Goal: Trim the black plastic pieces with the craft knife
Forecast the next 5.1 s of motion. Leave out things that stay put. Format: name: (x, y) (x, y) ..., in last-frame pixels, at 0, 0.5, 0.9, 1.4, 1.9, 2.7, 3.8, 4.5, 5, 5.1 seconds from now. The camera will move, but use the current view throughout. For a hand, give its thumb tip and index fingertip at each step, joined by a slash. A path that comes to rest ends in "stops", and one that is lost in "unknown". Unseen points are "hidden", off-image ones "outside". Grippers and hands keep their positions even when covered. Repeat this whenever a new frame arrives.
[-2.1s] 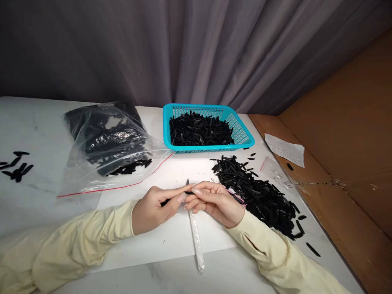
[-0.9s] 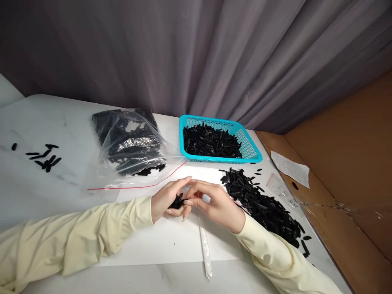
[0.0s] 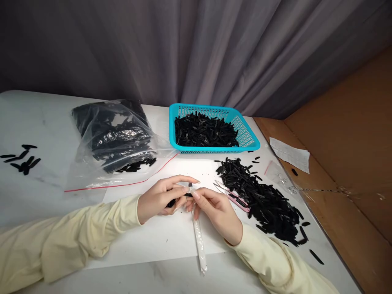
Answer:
handful of black plastic pieces: (171, 203) (170, 201) (170, 202) (171, 201) (171, 201) (169, 200) (164, 199) (167, 192) stops
small black plastic piece: (189, 194) (187, 194) (189, 194) (187, 195) (187, 195) (188, 195) (191, 158) stops
left hand: (190, 187)/(199, 183) (189, 185)/(198, 181) (192, 188)/(197, 180) (189, 186)/(197, 182) (189, 187)/(197, 182) (187, 185)/(196, 181) (178, 167)/(173, 189) (189, 187)/(195, 187) (190, 182)/(192, 175) (191, 183)/(194, 180)
right hand: (193, 192)/(188, 205) (193, 195)/(191, 202) (193, 198)/(191, 194) (191, 199)/(190, 196) (191, 200)/(189, 198) (196, 195)/(194, 192) (165, 191)/(162, 199) (197, 185)/(198, 191) (191, 197)/(190, 190) (195, 190)/(195, 189)

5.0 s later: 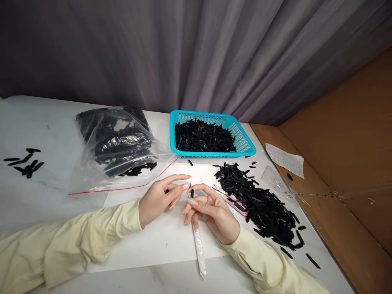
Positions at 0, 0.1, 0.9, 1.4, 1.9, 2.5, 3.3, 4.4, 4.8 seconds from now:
small black plastic piece: (192, 194) (194, 195) (192, 190) (193, 188) (193, 189) (193, 189) (193, 190) (196, 191) (196, 164)
left hand: (190, 186)/(191, 179) (190, 186)/(193, 183) (188, 188)/(188, 200) (187, 187)/(190, 191) (188, 188)/(192, 191) (190, 190)/(193, 191) (189, 190)/(194, 194) (191, 193)/(195, 190) (189, 186)/(189, 175)
right hand: (191, 200)/(190, 193) (195, 193)/(194, 192) (197, 190)/(199, 194) (199, 183)/(196, 196) (201, 181)/(195, 202) (198, 185)/(196, 202) (200, 190)/(196, 203) (201, 186)/(189, 204) (197, 169)/(193, 165)

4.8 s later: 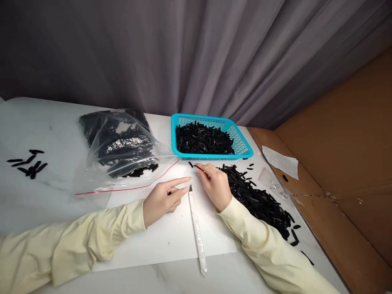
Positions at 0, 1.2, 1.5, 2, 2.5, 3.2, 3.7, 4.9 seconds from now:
handful of black plastic pieces: hidden (163, 192) (164, 198) (166, 201) (168, 197) (171, 191) (169, 193) (172, 197)
small black plastic piece: hidden hidden hidden (169, 193) (196, 188) (191, 194) (192, 191) (209, 152)
left hand: (190, 187)/(189, 177) (171, 176)/(170, 176) (175, 183)/(171, 185) (179, 187)/(180, 189) (191, 186)/(186, 200) (191, 188)/(189, 194) (188, 190)/(189, 192) (184, 182)/(191, 183)
right hand: (197, 170)/(194, 167) (181, 184)/(165, 184) (170, 202)/(160, 191) (172, 199)/(170, 197) (196, 197)/(196, 192) (197, 196)/(194, 190) (198, 193)/(200, 190) (210, 156)/(217, 146)

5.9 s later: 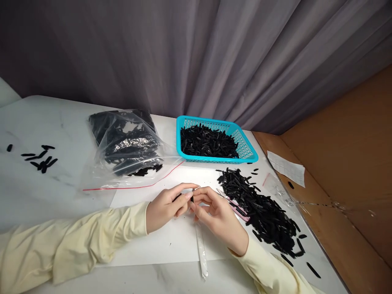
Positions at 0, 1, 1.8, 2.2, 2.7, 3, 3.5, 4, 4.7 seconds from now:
handful of black plastic pieces: (176, 198) (175, 195) (176, 197) (178, 207) (175, 201) (174, 199) (171, 196) stops
left hand: (193, 192)/(198, 189) (191, 191)/(196, 191) (192, 202)/(196, 186) (189, 216)/(200, 188) (195, 207)/(199, 189) (198, 196)/(200, 193) (193, 194)/(196, 197) (189, 192)/(193, 189) (190, 193)/(194, 188)
right hand: (191, 203)/(189, 198) (193, 202)/(189, 205) (210, 157)/(211, 150) (186, 206)/(179, 206) (199, 195)/(191, 194) (202, 189)/(198, 190) (203, 188)/(199, 188) (199, 195)/(202, 188) (197, 194)/(202, 188)

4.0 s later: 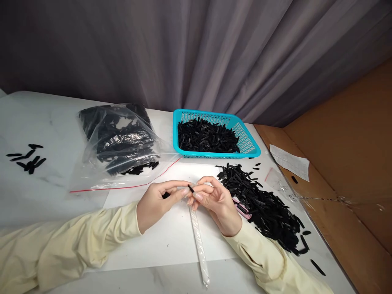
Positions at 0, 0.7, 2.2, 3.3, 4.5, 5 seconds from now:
handful of black plastic pieces: (166, 195) (166, 196) (171, 201) (171, 205) hidden (168, 196)
small black plastic piece: hidden hidden (184, 193) (196, 196) (199, 185) hidden
left hand: (187, 190)/(190, 187) (187, 192)/(192, 186) (187, 180)/(196, 183) (190, 201)/(202, 196) (186, 187)/(196, 185) (177, 171)/(185, 191)
right hand: (196, 194)/(200, 185) (195, 193)/(201, 185) (192, 198)/(182, 194) (194, 197)/(205, 200) (206, 183)/(206, 183) (179, 184)/(173, 185)

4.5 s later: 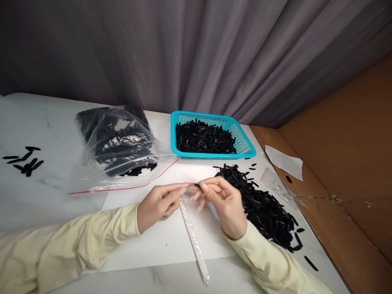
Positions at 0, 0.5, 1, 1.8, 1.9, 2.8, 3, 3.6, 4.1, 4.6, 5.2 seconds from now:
handful of black plastic pieces: hidden (167, 196) (166, 203) (168, 203) (168, 203) (168, 204) (167, 201) (164, 198) (166, 193) (164, 196) (165, 201)
small black plastic piece: hidden hidden hidden (187, 200) (187, 199) (188, 199) (188, 193) (200, 190) hidden hidden hidden
left hand: (185, 187)/(195, 186) (175, 172)/(183, 192) (178, 167)/(174, 201) (189, 191)/(195, 191) (189, 192)/(194, 191) (190, 193)/(195, 189) (188, 186)/(194, 187) (179, 176)/(196, 190) (173, 168)/(190, 177) (172, 167)/(185, 181) (187, 178)/(191, 189)
right hand: (204, 183)/(204, 184) (177, 184)/(171, 186) (170, 195)/(169, 202) (193, 203)/(189, 207) (192, 203)/(189, 203) (193, 202)/(189, 203) (198, 194)/(193, 197) (197, 192)/(196, 184) (206, 141)/(200, 138) (166, 203)/(164, 201) (193, 196)/(190, 182)

